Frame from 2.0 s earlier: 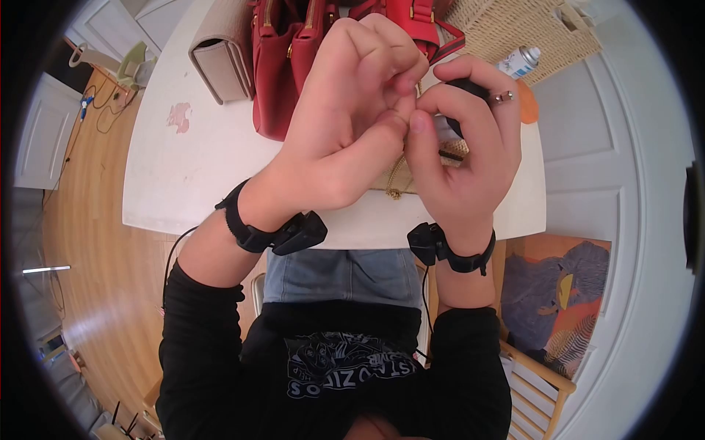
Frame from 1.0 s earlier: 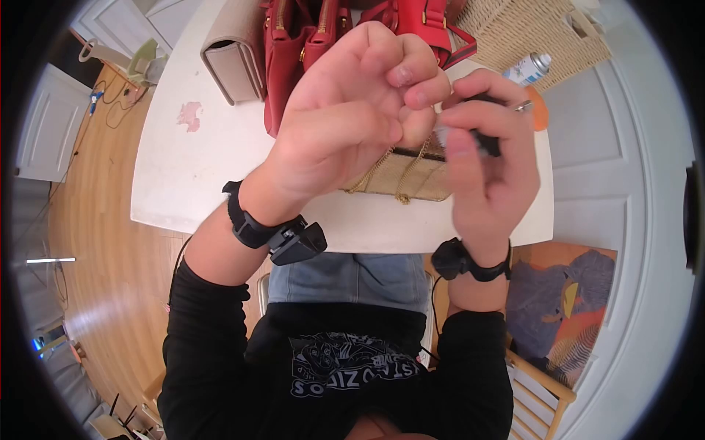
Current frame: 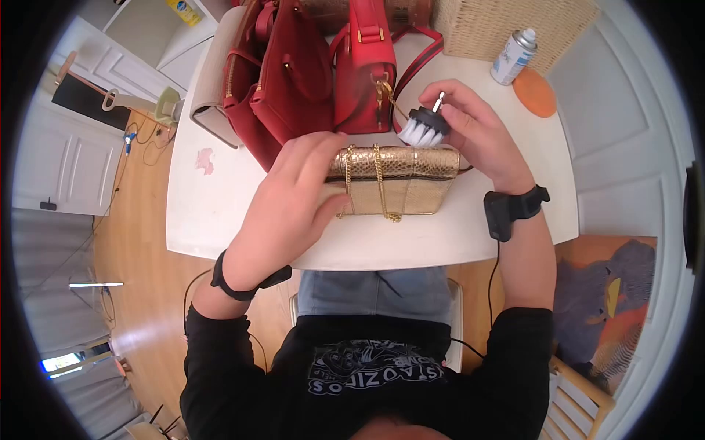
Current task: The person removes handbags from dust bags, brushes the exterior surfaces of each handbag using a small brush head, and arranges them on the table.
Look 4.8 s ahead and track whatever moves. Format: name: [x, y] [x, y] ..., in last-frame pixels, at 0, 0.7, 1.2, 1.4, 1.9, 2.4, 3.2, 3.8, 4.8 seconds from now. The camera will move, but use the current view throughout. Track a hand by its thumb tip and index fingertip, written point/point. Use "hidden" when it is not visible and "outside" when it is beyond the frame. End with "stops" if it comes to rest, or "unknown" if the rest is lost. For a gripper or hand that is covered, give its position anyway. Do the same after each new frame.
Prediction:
small round black brush head with white bristles: [425, 125] [418, 144] [416, 141] [430, 147] [485, 119] [541, 190] [516, 221] [497, 200] [503, 209]
gold clutch with chain strap: [391, 179] [391, 208] [389, 203] [398, 200] [405, 197] [408, 199] [427, 190] [464, 167] [464, 167]
left hand: [337, 192]/[343, 144] [357, 182]/[370, 141] [355, 182]/[356, 125] [357, 185]/[355, 131] [348, 194]/[360, 152] [340, 181]/[349, 146] [363, 195]/[360, 162] [343, 211]/[345, 186] [280, 228]/[283, 228]
right hand: [444, 105]/[427, 97] [452, 125]/[438, 122] [449, 128]/[441, 127] [454, 127]/[445, 127] [517, 94]/[506, 96] [576, 198]/[575, 188] [530, 240]/[532, 237] [503, 229]/[507, 229] [512, 223]/[516, 226]

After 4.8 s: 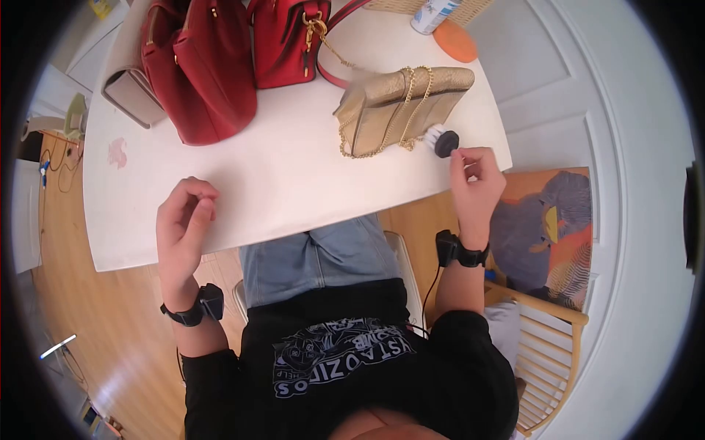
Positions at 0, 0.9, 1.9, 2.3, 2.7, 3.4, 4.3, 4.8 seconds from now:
small round black brush head with white bristles: [443, 142] [376, 114] [429, 118] [423, 134] [434, 134] [456, 133] [454, 117] [464, 104]
right hand: [455, 154]/[459, 156] [382, 143]/[390, 142] [445, 132]/[459, 131] [442, 142]/[447, 133] [453, 144]/[457, 134] [468, 145]/[473, 136] [463, 139]/[468, 135] [475, 126]/[482, 120]

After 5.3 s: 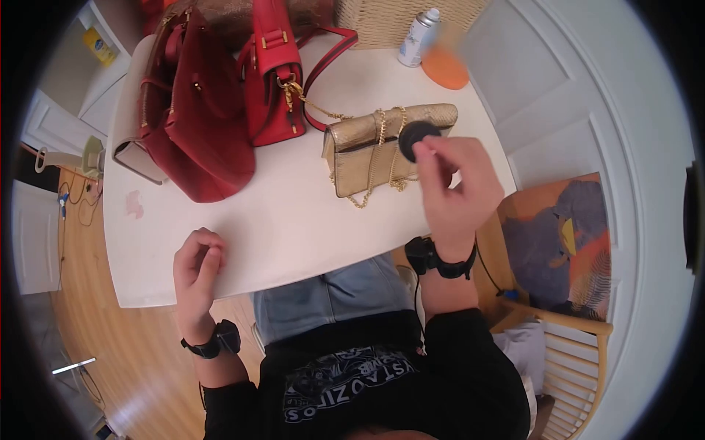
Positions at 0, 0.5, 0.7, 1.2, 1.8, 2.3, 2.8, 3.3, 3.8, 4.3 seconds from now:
small round black brush head with white bristles: [418, 139] [394, 142] [389, 136] [352, 149] [343, 164] [286, 227] [293, 224] [325, 236] [327, 239] [293, 184]
left hand: [217, 248]/[221, 249] [209, 247]/[209, 241] [207, 251]/[204, 241] [198, 256]/[198, 240] [179, 268]/[166, 243] [258, 270]/[276, 276] [292, 242]/[308, 240] [284, 250]/[289, 241] [280, 242]/[289, 231] [264, 197]/[267, 198]
right hand: [416, 148]/[429, 144] [410, 132]/[419, 129] [400, 129]/[413, 126] [375, 133]/[384, 128] [364, 160]/[374, 153] [298, 260]/[298, 262] [322, 275]/[332, 277] [341, 295]/[350, 289] [339, 299]/[344, 293] [499, 130]/[489, 134]

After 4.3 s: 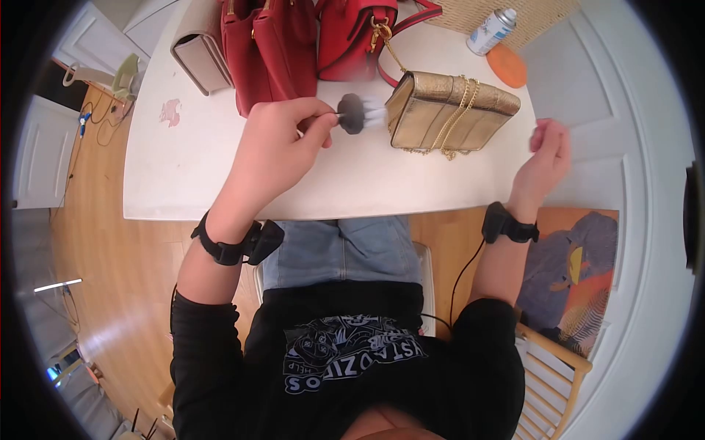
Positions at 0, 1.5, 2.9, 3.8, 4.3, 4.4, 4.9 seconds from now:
small round black brush head with white bristles: [359, 113] [367, 74] [404, 129] [450, 156] [455, 105] [464, 80] [482, 76]
gold clutch with chain strap: [452, 112] [452, 112] [472, 135] [488, 142] stops
left hand: [327, 117]/[328, 121] [347, 75]/[348, 82] [373, 125]/[371, 126] [444, 151]/[437, 149] [450, 94]/[437, 93] [457, 69]/[441, 71] [470, 61]/[457, 68]
right hand: [553, 125]/[543, 126] [497, 144]/[498, 144] [489, 183]/[492, 176] [508, 199]/[518, 196] stops

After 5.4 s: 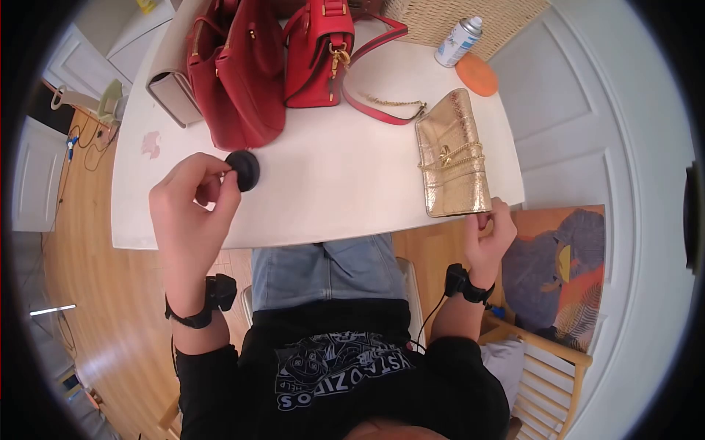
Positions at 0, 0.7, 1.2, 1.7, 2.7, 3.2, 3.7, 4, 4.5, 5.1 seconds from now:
small round black brush head with white bristles: [242, 170] [262, 179] hidden hidden [256, 186] [256, 186] [255, 185] [261, 185] [385, 118] [335, 126]
gold clutch with chain strap: [453, 157] [484, 149] [449, 30] hidden [151, 60] [145, 77] stops
bright red top-handle handbag with shoulder strap: [318, 51] [318, 51] [318, 51] [318, 51] [318, 51] [318, 51] [319, 36] [367, 67] [403, 99] [395, 103]
left hand: [229, 176]/[222, 173] [250, 205]/[246, 198] [481, 217]/[435, 19] unknown
right hand: [473, 213]/[486, 217] [497, 203]/[498, 213] [439, 166]/[465, 191] [50, 282]/[35, 281] [412, 180]/[413, 176] [355, 65]/[364, 59] [323, 48]/[351, 45] [389, 95]/[405, 89] [404, 164]/[432, 151] [398, 182]/[416, 157]

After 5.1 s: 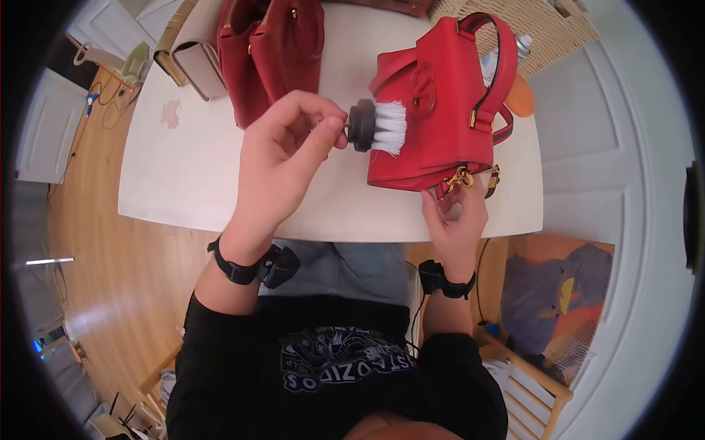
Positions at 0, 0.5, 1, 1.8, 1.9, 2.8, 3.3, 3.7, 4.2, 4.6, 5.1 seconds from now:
small round black brush head with white bristles: [373, 126] [370, 143] [350, 141] [411, 83] [406, 105] [413, 72] [387, 93] [408, 51] [383, 56] [405, 32] [391, 170]
bright red top-handle handbag with shoulder strap: [435, 110] [430, 110] [432, 110] [434, 108] [436, 109] [450, 108] [454, 109] [448, 105] [445, 107] [455, 114] [477, 138]
left hand: [340, 127]/[339, 121] [340, 134]/[339, 134] [332, 129]/[331, 129] [372, 79]/[376, 79] [374, 99]/[374, 100] [383, 69]/[379, 75] [366, 79]/[363, 84] [383, 32]/[376, 30] [361, 40]/[359, 46] [359, 43]/[364, 36] [352, 174]/[353, 163]
right hand: [425, 193]/[449, 171] [429, 191]/[450, 175] [430, 192]/[453, 172] [431, 191]/[468, 170] [431, 185]/[473, 166] [456, 183]/[466, 189] [454, 184]/[464, 189] [454, 182]/[465, 187] [450, 183]/[463, 185] [428, 197]/[445, 187] [441, 215]/[448, 206]

